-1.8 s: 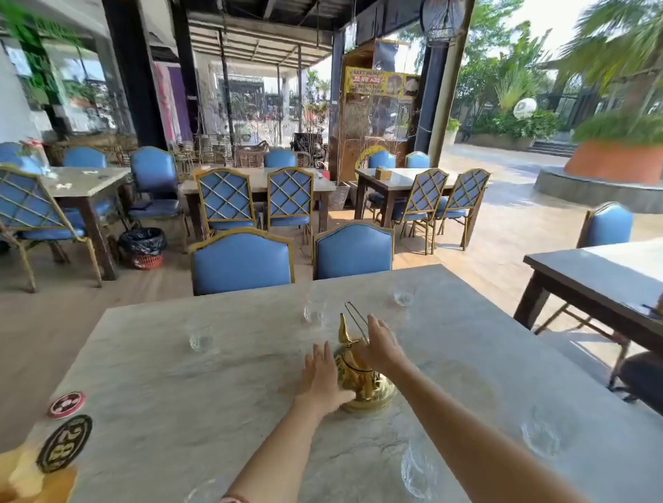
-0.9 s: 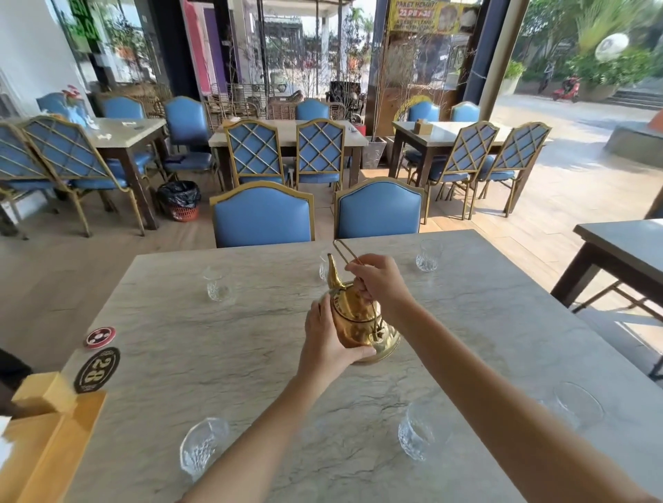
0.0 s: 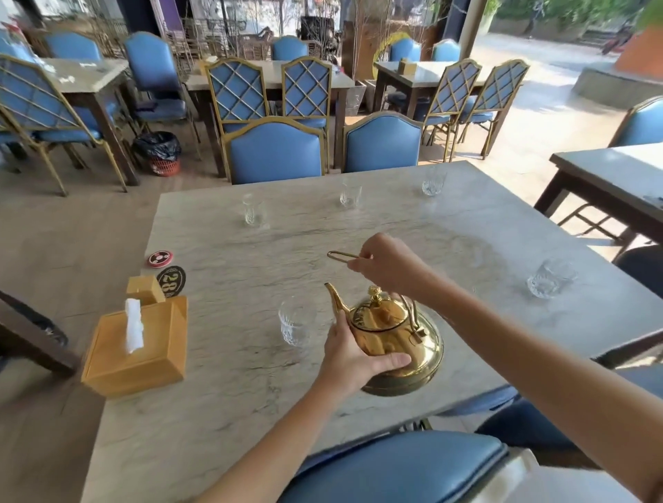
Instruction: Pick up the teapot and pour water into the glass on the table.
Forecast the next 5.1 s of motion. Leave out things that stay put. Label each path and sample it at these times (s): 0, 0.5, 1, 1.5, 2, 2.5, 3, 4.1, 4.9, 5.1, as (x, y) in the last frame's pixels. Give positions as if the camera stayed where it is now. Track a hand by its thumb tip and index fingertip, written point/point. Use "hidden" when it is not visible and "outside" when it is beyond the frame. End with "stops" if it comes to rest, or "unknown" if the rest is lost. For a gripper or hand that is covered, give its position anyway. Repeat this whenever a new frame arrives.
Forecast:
gold metal teapot: (395, 342) (387, 362) (382, 356) (379, 355) (379, 350) (382, 349) (379, 353) (446, 325) (558, 327) (562, 323)
left hand: (414, 358)/(352, 307) (401, 369)/(364, 344) (386, 354)/(356, 352) (377, 350)/(354, 356) (376, 339)/(352, 354) (377, 339)/(357, 358) (377, 342)/(349, 372) (463, 331)/(398, 277) (579, 315)/(523, 319) (587, 308)/(528, 316)
right hand: (348, 261)/(364, 274) (322, 278)/(341, 287) (314, 275)/(328, 279) (305, 274)/(322, 276) (298, 274)/(317, 270) (300, 272)/(318, 268) (304, 271)/(326, 272) (414, 220)/(429, 236) (499, 247)/(510, 259) (501, 246)/(510, 258)

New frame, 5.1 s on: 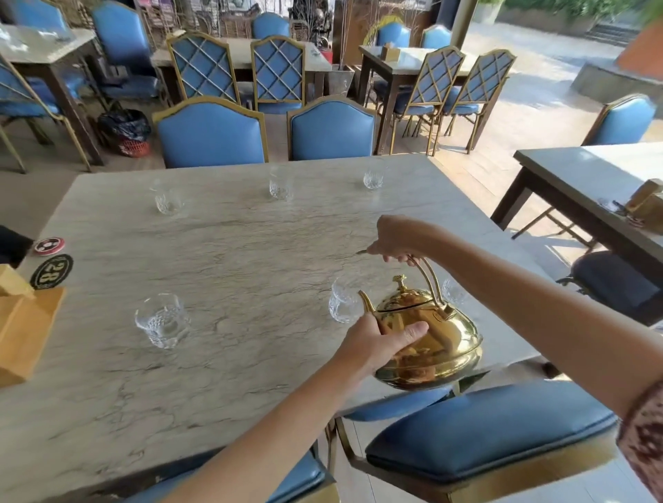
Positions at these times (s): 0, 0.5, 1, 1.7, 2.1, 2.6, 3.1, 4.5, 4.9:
gold metal teapot: (425, 335) (440, 335) (441, 330) (433, 332) (426, 336) (410, 351) (506, 323) (586, 304) (588, 304)
left hand: (432, 323)/(397, 326) (439, 322)/(406, 324) (445, 316)/(407, 326) (433, 312)/(398, 318) (427, 320)/(395, 325) (423, 356)/(385, 321) (518, 324)/(470, 282) (596, 285)/(556, 298) (600, 280)/(553, 298)
right hand: (376, 247)/(388, 260) (380, 246)/(395, 259) (375, 241)/(395, 253) (372, 240)/(391, 251) (371, 244)/(390, 257) (383, 252)/(401, 267) (484, 218)/(499, 236) (504, 233)/(518, 243) (505, 230)/(520, 241)

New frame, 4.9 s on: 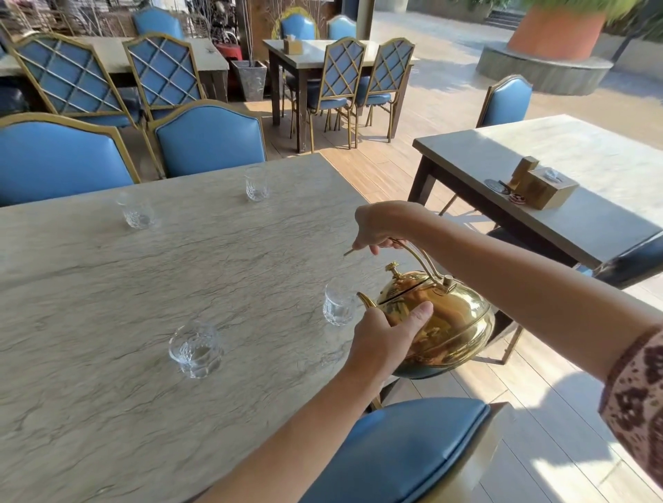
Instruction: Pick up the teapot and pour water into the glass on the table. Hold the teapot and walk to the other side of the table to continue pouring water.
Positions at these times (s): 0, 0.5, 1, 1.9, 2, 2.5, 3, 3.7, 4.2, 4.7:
gold metal teapot: (434, 319) (430, 318) (429, 322) (473, 334) (493, 327) (508, 271) (463, 196) (393, 137) (322, 127) (287, 118)
left hand: (429, 300)/(401, 318) (424, 298)/(402, 317) (423, 305)/(400, 323) (487, 349)/(416, 301) (504, 341)/(434, 296) (511, 287)/(459, 251) (464, 214)/(429, 187) (395, 152)/(368, 138) (327, 142)/(303, 137) (293, 133)/(277, 131)
right hand: (354, 245)/(376, 252) (352, 243)/(373, 250) (352, 248)/(375, 254) (449, 260)/(453, 269) (474, 264)/(470, 268) (509, 230)/(491, 231) (466, 171)/(449, 171) (389, 114)/(382, 118) (317, 107)/(310, 111) (282, 100)/(283, 99)

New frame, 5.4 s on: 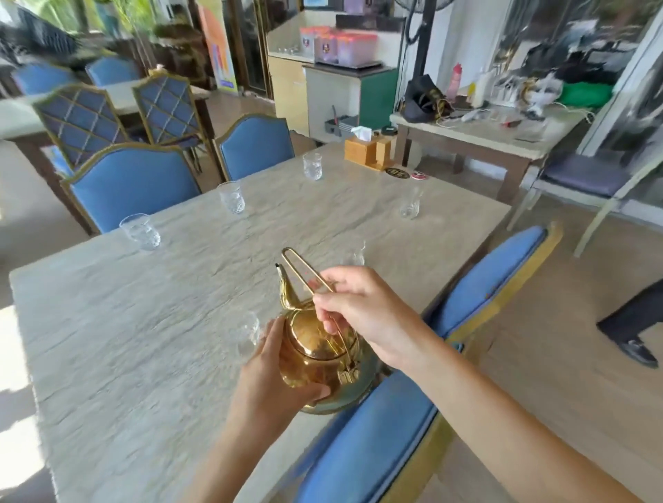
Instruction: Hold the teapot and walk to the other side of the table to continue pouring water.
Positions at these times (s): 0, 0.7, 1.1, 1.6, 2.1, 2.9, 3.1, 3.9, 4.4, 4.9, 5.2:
gold metal teapot: (325, 358) (460, 220) (476, 192) (481, 176) (474, 172) (476, 172) (477, 172) (476, 172) (475, 180) (462, 184) (438, 200)
left hand: (326, 389)/(288, 311) (464, 237)/(427, 208) (485, 194)/(442, 190) (482, 172)/(463, 187) (475, 160)/(461, 178) (477, 159)/(471, 176) (477, 159)/(471, 176) (475, 161)/(470, 177) (481, 168)/(460, 186) (468, 182)/(445, 189) (445, 195)/(428, 205)
right hand: (315, 298)/(305, 296) (450, 178)/(445, 184) (447, 157)/(455, 161) (433, 149)/(439, 149) (423, 148)/(425, 147) (426, 150)/(425, 152) (430, 148)/(428, 151) (432, 143)/(427, 146) (437, 146)/(432, 150) (418, 147)/(416, 150) (387, 173)/(383, 178)

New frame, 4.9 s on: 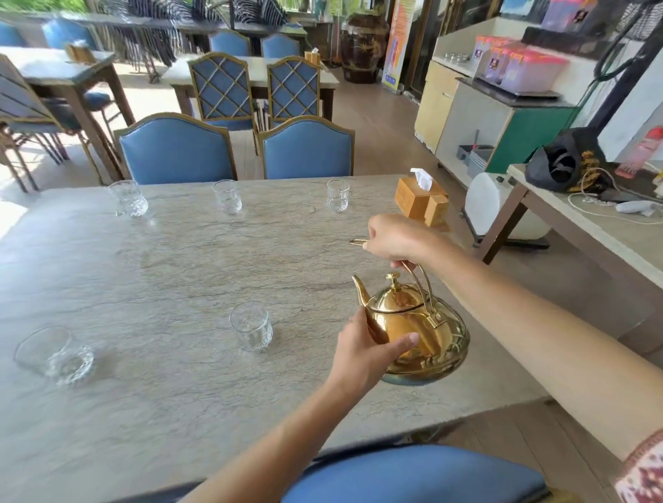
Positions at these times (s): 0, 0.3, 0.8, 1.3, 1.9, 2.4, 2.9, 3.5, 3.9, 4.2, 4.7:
gold metal teapot: (413, 332) (353, 337) (315, 335) (299, 335) (286, 347) (286, 349) (285, 353) (284, 366) (222, 384) (135, 381) (67, 380)
left hand: (416, 336)/(386, 324) (358, 337)/(329, 337) (307, 325)/(291, 341) (280, 317)/(282, 341) (270, 328)/(269, 350) (266, 331)/(269, 349) (262, 328)/(260, 349) (266, 353)/(258, 367) (212, 390)/(197, 368) (112, 380)/(92, 377) (19, 372)/(28, 395)
right hand: (377, 242)/(376, 244) (300, 260)/(301, 263) (247, 263)/(255, 277) (221, 268)/(236, 275) (218, 275)/(231, 278) (226, 271)/(234, 276) (225, 275)/(237, 277) (244, 272)/(247, 283) (188, 268)/(191, 270) (77, 282)/(92, 290) outside

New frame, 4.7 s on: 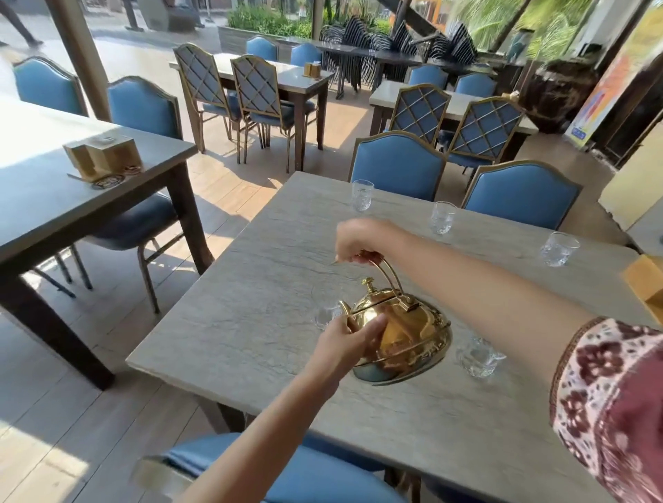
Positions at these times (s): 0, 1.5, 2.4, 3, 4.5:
gold metal teapot: (398, 334) (404, 301) (401, 305) (398, 320) (482, 284)
left hand: (386, 315)/(375, 333) (386, 281)/(378, 305) (384, 283)/(372, 309) (393, 308)/(373, 323) (477, 299)/(458, 263)
right hand: (342, 254)/(355, 261) (332, 239)/(344, 239) (336, 244)/(348, 246) (339, 250)/(350, 253) (485, 244)/(482, 241)

